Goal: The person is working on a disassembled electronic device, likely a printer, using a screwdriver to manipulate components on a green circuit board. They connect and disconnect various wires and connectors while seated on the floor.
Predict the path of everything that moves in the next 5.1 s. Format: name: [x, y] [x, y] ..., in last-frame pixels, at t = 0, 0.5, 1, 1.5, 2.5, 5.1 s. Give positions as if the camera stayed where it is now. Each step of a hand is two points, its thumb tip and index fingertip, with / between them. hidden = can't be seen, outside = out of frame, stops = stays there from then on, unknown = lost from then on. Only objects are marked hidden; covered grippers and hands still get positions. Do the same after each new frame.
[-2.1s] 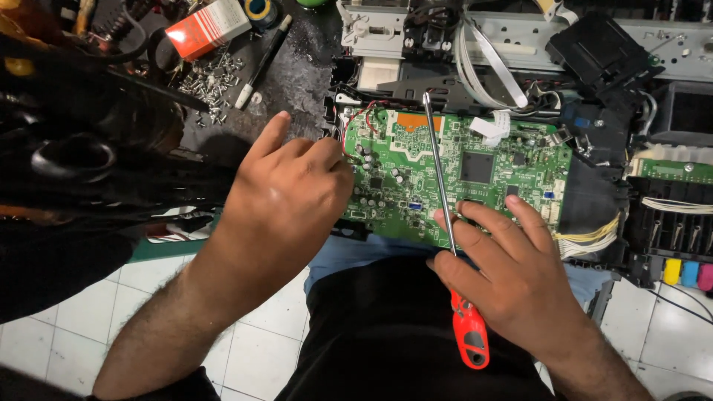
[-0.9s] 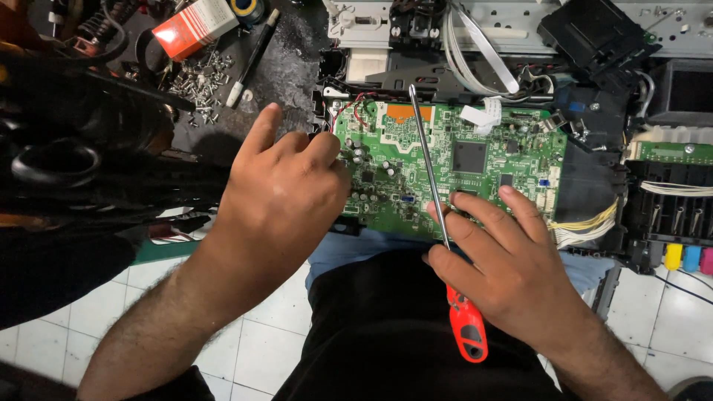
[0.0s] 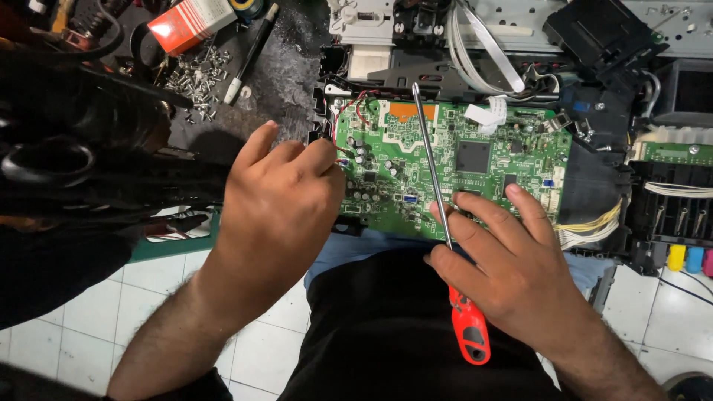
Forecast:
red-handled screwdriver: [468, 325] [467, 327] [492, 358] [564, 385] outside hidden
red wire with blue connector: [339, 163] [335, 161] [332, 160] [330, 164] [322, 166] [322, 166]
yellow and white wire bundle: [590, 229] [590, 229] [590, 229] [590, 229] [590, 229] [622, 235]
left hand: [302, 171]/[317, 205] [317, 172]/[324, 203] [324, 181]/[323, 196] [292, 197]/[299, 176] [470, 361]/[493, 340] unknown
right hand: [437, 243]/[445, 258] [437, 243]/[445, 261] [448, 277]/[465, 282] unknown

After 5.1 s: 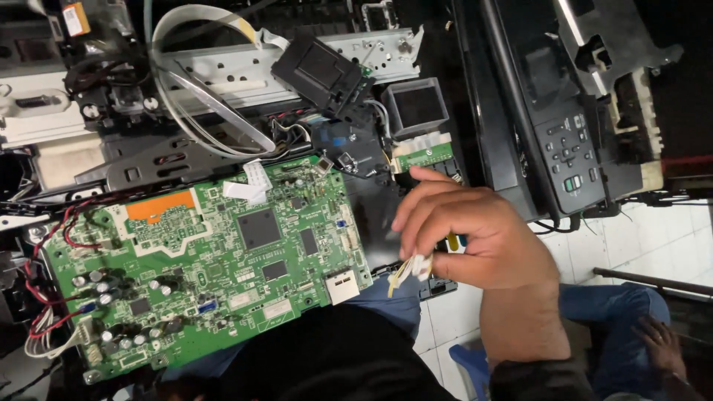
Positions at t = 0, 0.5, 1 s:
yellow and white wire bundle: [410, 268] [392, 278] [398, 266]
right hand: [420, 255]/[422, 259] [416, 280]/[415, 300] [400, 274]/[399, 278]

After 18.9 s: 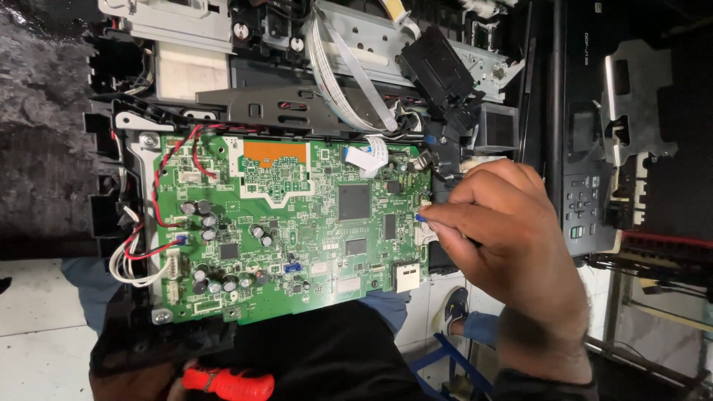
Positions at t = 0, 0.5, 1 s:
yellow and white wire bundle: [432, 225] [443, 228] [455, 234]
right hand: [432, 217]/[428, 219] [425, 217]/[430, 225] [454, 261]/[475, 233]

